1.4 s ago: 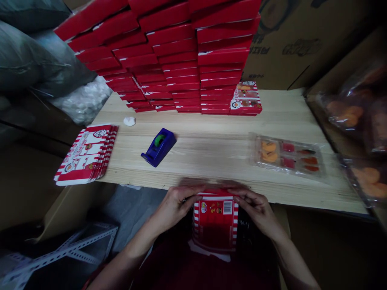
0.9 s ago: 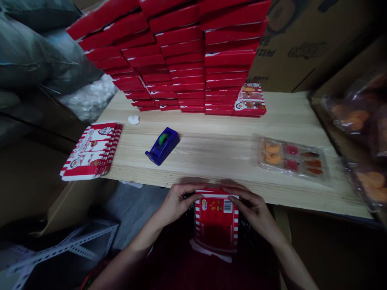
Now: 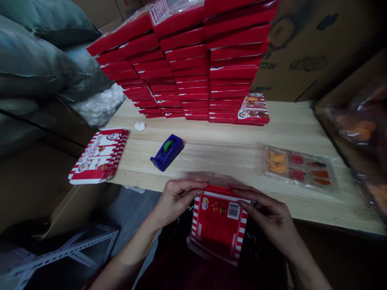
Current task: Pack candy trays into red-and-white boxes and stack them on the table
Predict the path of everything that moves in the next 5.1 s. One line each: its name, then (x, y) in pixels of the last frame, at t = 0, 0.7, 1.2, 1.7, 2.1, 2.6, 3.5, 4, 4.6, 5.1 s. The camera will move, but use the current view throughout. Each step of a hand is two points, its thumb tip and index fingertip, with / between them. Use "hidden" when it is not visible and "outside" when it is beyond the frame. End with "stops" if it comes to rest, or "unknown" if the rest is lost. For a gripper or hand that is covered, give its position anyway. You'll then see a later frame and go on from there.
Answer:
red-and-white candy box: (219, 226) (219, 220) (217, 224) (215, 214) (217, 188) (215, 196) (216, 169) (208, 163) stops
plastic-wrapped candy tray: (298, 168) (298, 168) (298, 168) (298, 168) (298, 168) (298, 168) (298, 168) (303, 167) (319, 186) (206, 219)
left hand: (203, 191)/(209, 185) (174, 169)/(168, 155) (159, 156)/(159, 158) (153, 163)/(151, 167) (217, 186)/(199, 154) (215, 178)/(202, 154) (205, 156)/(208, 155) (274, 182)/(279, 164) (269, 188)/(269, 195) (195, 219)/(199, 207)
right hand: (240, 201)/(233, 191) (236, 198)/(231, 191) (238, 205)/(232, 197) (245, 199)/(242, 187) (239, 195)/(233, 185) (239, 195)/(235, 184) (254, 176)/(259, 163) unknown

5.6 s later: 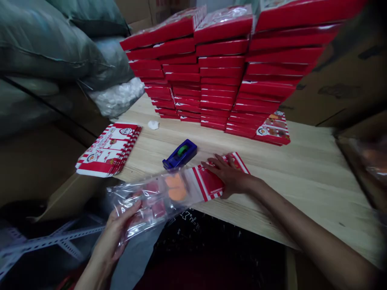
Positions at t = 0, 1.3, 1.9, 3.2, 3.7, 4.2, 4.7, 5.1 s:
red-and-white candy box: (218, 176) (241, 211) (239, 215) (241, 225) (228, 237) (237, 245) (242, 260) (241, 255)
plastic-wrapped candy tray: (155, 199) (182, 198) (193, 205) hidden hidden hidden hidden hidden
left hand: (146, 202)/(142, 193) (175, 188)/(173, 182) (196, 200)/(191, 190) (212, 210)/(223, 203) (219, 211)/(206, 178) (218, 218)/(219, 200) (244, 245)/(256, 236) (217, 219)/(221, 208)
right hand: (224, 197)/(203, 165) (237, 228)/(219, 192) (228, 232)/(220, 192) (219, 230)/(236, 200) (248, 229)/(266, 204) (254, 224)/(254, 209) (250, 235)/(247, 219) (262, 234)/(260, 231)

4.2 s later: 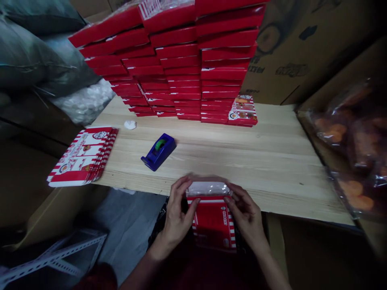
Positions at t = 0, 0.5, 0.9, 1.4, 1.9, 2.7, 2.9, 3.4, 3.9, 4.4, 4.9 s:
red-and-white candy box: (212, 219) (217, 230) (217, 227) (216, 224) (212, 229) (211, 231) (211, 232) (212, 231) (206, 225) (207, 229) (210, 238)
left hand: (196, 200)/(194, 184) (218, 217)/(228, 207) (196, 201)/(198, 190) (198, 196)/(198, 183) (198, 202)/(201, 191) (199, 202)/(205, 201) (198, 206)/(204, 201) (196, 203)/(201, 200) (189, 193)/(191, 190) (193, 191)/(192, 197) (198, 195)/(201, 185)
right hand: (227, 198)/(227, 185) (224, 209)/(222, 196) (235, 205)/(234, 203) (233, 197)/(231, 194) (224, 202)/(220, 204) (218, 209)/(205, 197) (217, 211)/(202, 199) (215, 211)/(204, 195) (225, 200)/(221, 191) (225, 194)/(219, 192) (226, 194)/(223, 182)

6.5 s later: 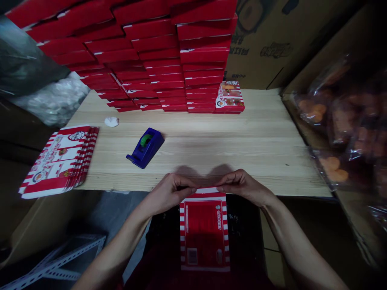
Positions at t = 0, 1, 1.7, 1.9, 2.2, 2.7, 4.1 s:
red-and-white candy box: (204, 230) (204, 230) (203, 230) (204, 231) (206, 232) (203, 235) (198, 218)
right hand: (218, 191)/(215, 189) (218, 190)/(214, 187) (234, 183)/(228, 185) (230, 189)/(223, 180) (219, 199)/(214, 185) (221, 203)/(215, 191) (208, 197)/(200, 190)

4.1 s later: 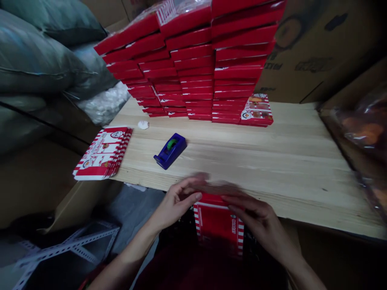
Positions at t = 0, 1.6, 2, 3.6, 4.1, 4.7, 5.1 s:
red-and-white candy box: (219, 224) (238, 175) (231, 172) (267, 101) (260, 100) stops
red-and-white candy box: (101, 152) (101, 152) (101, 152) hidden hidden (214, 178) (216, 200)
left hand: (204, 194)/(207, 187) (158, 160)/(161, 161) (232, 166)/(203, 138) unknown
right hand: (231, 205)/(223, 197) (264, 192)/(271, 172) (243, 187)/(237, 173) (277, 104)/(278, 97) (255, 113)/(268, 102) (250, 186)/(236, 169) (240, 205)/(229, 191)

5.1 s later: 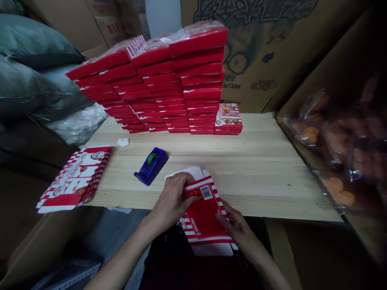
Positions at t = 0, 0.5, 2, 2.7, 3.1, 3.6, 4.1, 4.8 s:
red-and-white candy box: (202, 211) (214, 211) (199, 230) (200, 230) (200, 229) (202, 236) (205, 246) (205, 241)
left hand: (196, 195)/(195, 185) (195, 209)/(190, 189) (183, 197)/(180, 189) (188, 195)/(188, 198) (188, 190)/(188, 190) (192, 194)/(195, 188) (192, 205)/(200, 200) (197, 203)/(204, 201)
right hand: (216, 213)/(208, 200) (223, 209)/(218, 203) (219, 215)/(216, 195) (215, 196)/(212, 193) (219, 193)/(220, 191) (217, 197)/(215, 193) (219, 207)/(215, 204) (221, 204)/(212, 198)

